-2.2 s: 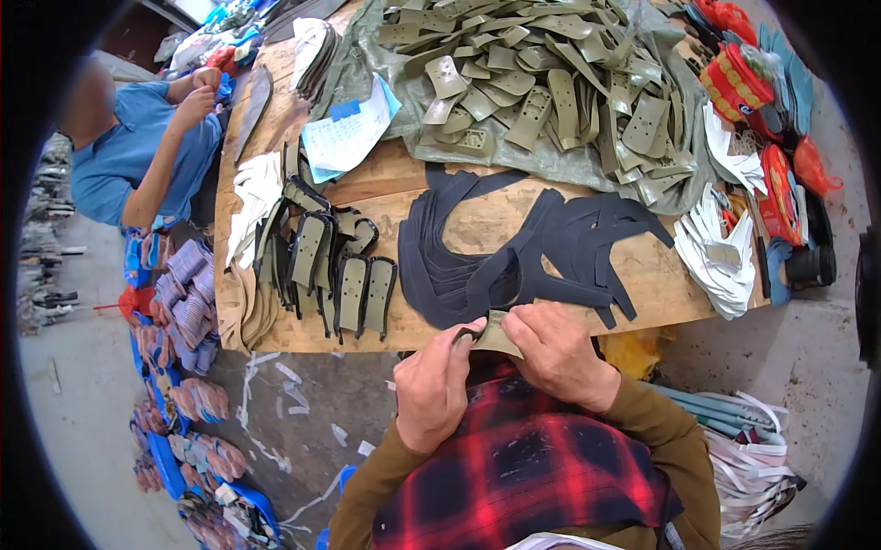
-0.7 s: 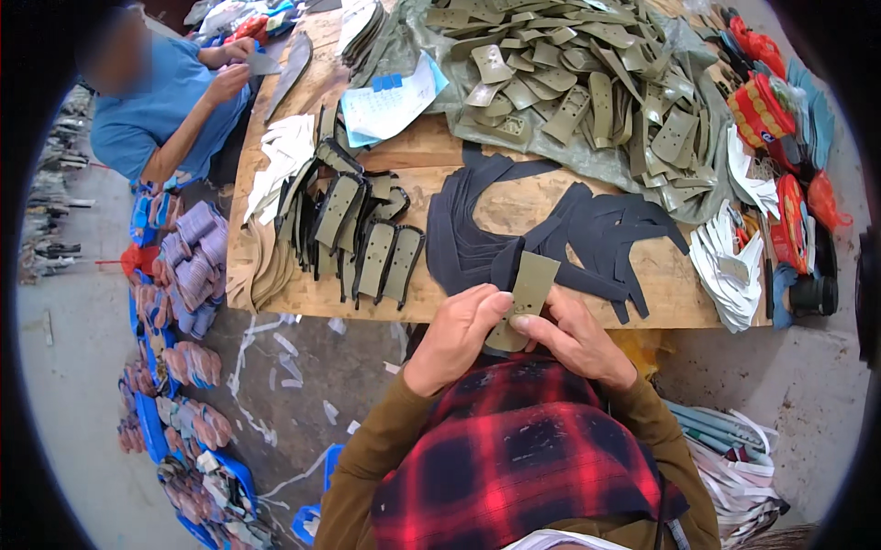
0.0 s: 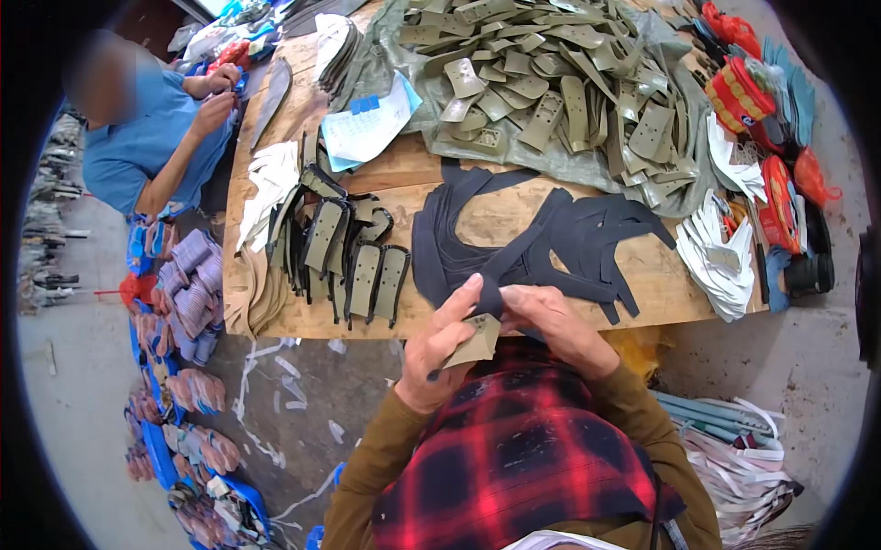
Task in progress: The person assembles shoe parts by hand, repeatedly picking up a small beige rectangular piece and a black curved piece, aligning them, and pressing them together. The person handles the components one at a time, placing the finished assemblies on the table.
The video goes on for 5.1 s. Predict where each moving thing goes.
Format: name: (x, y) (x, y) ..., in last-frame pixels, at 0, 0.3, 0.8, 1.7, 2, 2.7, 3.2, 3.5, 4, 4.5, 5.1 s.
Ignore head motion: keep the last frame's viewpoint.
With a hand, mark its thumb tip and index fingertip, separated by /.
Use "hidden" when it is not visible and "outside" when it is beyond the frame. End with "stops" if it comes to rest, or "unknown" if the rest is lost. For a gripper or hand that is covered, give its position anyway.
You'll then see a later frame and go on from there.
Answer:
beige perforated rectangular piece: (472, 342) (475, 348) (480, 328) (481, 292) (503, 323) (496, 320) (503, 310) (520, 361) (516, 355) (513, 336) (508, 314)
black curved strip: (489, 297) (504, 291) (497, 291) (509, 315) (487, 312) (496, 365) (521, 356) (516, 379) (511, 369) (495, 324) (499, 293)
left hand: (490, 340)/(470, 324) (472, 346)/(467, 333) (474, 323)/(470, 316) (478, 313)/(478, 293) (510, 324)/(517, 304) (477, 262)/(483, 292) (458, 262)/(480, 272) (493, 367)/(503, 308) (503, 364)/(497, 339) (518, 352)/(496, 330) (500, 312)/(508, 310)
right hand: (505, 305)/(488, 309) (504, 301)/(512, 319) (492, 296)/(478, 289) (605, 249)/(574, 237) (518, 291)/(514, 300) (505, 279)/(515, 293) (506, 310)/(514, 312) (517, 351)/(531, 347) (512, 332)/(522, 322) (506, 294)/(517, 298) (529, 273)/(505, 264)

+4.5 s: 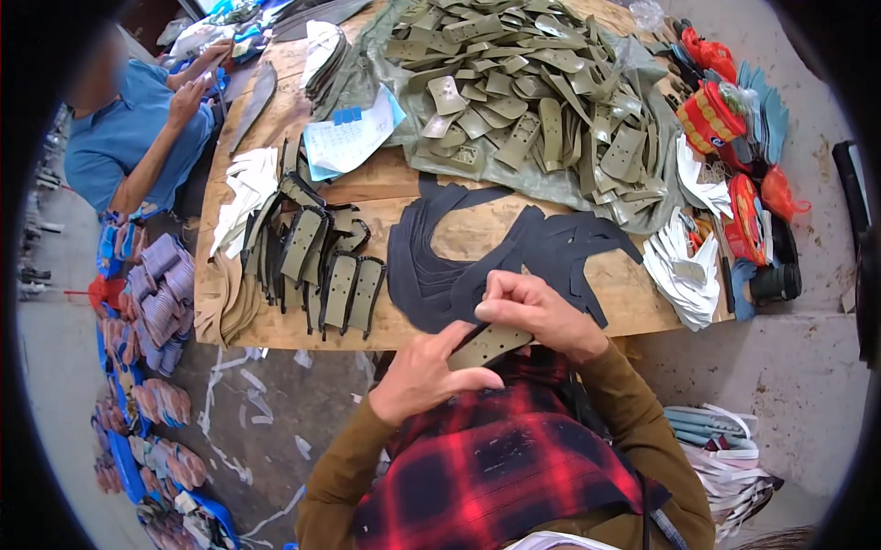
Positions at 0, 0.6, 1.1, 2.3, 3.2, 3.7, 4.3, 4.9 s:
beige perforated rectangular piece: (489, 346) (483, 326) (472, 328) (489, 314) (327, 277) stops
black curved strip: (471, 335) (474, 305) (458, 311) (479, 313) (338, 285) stops
beige perforated rectangular piece: (518, 140) (518, 140) (518, 140) (518, 140) (518, 140) (543, 143) (573, 147) (531, 337)
black curved strip: hidden hidden hidden hidden (473, 298) (446, 308) (434, 296) (434, 295)
left hand: (494, 362)/(471, 342) (475, 324)/(482, 322) (461, 322)/(467, 314) (486, 345)/(484, 355) (458, 341)/(461, 346) (417, 313)/(427, 311) (400, 303)/(413, 280) (416, 290)/(435, 269)
right hand: (482, 306)/(491, 310) (504, 285)/(479, 278) (475, 284)/(450, 292) (474, 332)/(475, 278) (484, 330)/(495, 318) (528, 165)/(514, 145) (596, 155)/(594, 140) (543, 324)/(538, 303)

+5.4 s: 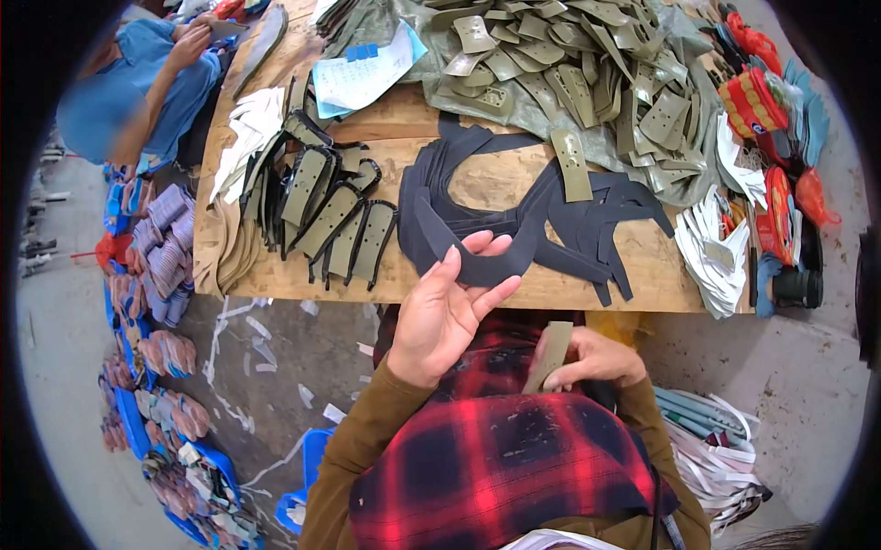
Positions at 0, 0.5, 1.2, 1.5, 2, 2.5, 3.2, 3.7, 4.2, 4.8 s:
beige perforated rectangular piece: (548, 357) (557, 278) (546, 285) (546, 287) (530, 323) (516, 308) (523, 289) (518, 285) (483, 285) (459, 328)
black curved strip: (482, 268) (485, 285) (486, 286) (489, 282) (486, 271) (498, 301) (505, 276) (500, 279) (478, 253) (497, 267)
left hand: (447, 248)/(486, 234) (470, 268)/(510, 254) (481, 272)/(518, 262) (485, 273)/(521, 261) (484, 289)/(475, 285) (490, 303)/(502, 281) (508, 291)/(515, 271) (478, 270)/(495, 281) (457, 276)/(473, 246) (471, 322)/(452, 304)
right hand: (548, 381)/(537, 358) (537, 298)/(540, 272) (532, 304)/(530, 277) (529, 303)/(530, 279) (531, 332)/(536, 303) (525, 315)/(527, 289) (503, 321)/(507, 291) (512, 306)/(513, 280) (481, 345)/(514, 233) (500, 273)/(507, 294)

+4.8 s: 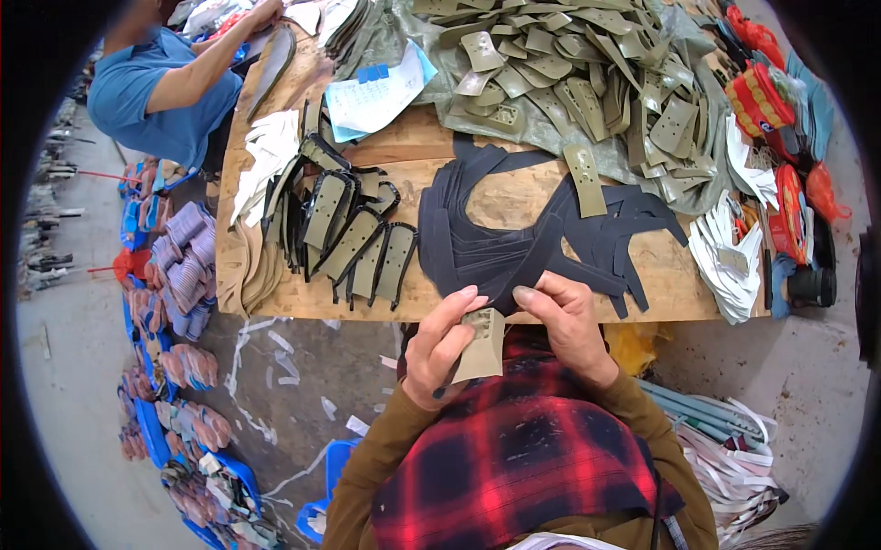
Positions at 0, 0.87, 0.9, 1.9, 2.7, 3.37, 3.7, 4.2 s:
beige perforated rectangular piece: (480, 345) (504, 316) (504, 316) (510, 317) (493, 312) (543, 373) (539, 360) (536, 329)
black curved strip: (516, 286) (520, 291) (520, 292) (494, 303) (515, 278) (515, 349) (521, 339) (520, 313)
left hand: (492, 340)/(473, 324) (484, 314)/(482, 305) (484, 314)/(482, 304) (517, 322)/(524, 307) (468, 253)/(482, 279) (526, 369)/(503, 362) (520, 349)/(513, 359) (518, 328)/(514, 338)
right hand: (519, 292)/(526, 311) (528, 289)/(511, 292) (530, 290)/(512, 292) (527, 290)/(529, 301) (505, 307)/(515, 315) (536, 360)/(533, 351) (532, 344)/(535, 334) (549, 291)/(554, 293)

